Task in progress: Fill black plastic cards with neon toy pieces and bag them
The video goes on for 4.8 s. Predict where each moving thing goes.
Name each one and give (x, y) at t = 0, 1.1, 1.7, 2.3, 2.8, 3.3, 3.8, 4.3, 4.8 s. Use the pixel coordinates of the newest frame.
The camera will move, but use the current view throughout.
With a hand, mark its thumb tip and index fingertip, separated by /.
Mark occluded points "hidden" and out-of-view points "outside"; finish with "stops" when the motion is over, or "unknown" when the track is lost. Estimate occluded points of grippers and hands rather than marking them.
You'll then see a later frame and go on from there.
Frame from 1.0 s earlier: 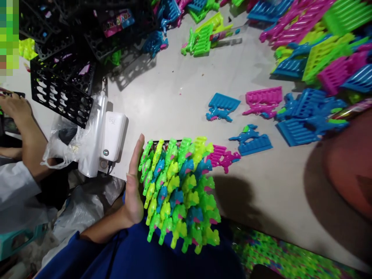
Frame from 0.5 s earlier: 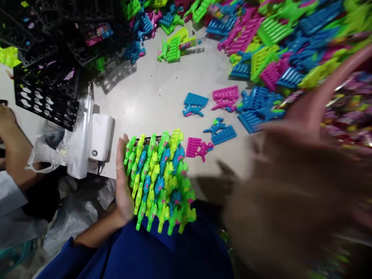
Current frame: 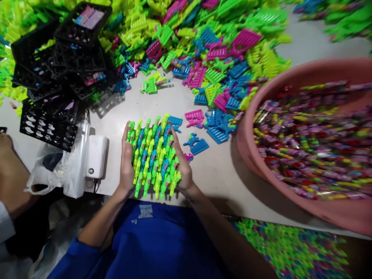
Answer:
black card filled with neon toy pieces: (153, 157) (153, 158) (158, 158) (160, 157) (159, 159) (166, 155) (163, 157) stops
left hand: (127, 144)/(129, 124) (140, 191)/(146, 184) (134, 186)/(136, 184) (132, 181)/(133, 175) (130, 182)/(133, 176) (153, 201)/(160, 188) (83, 166)/(77, 156) (79, 155)/(84, 155) (65, 149)/(59, 136)
right hand: (173, 143)/(165, 125) (167, 183)/(164, 165) (162, 190)/(157, 180) (161, 190)/(157, 192) (165, 186)/(161, 188) (186, 159)/(188, 146) (212, 164)/(209, 161) (202, 173)/(195, 173) (117, 235)/(92, 240)

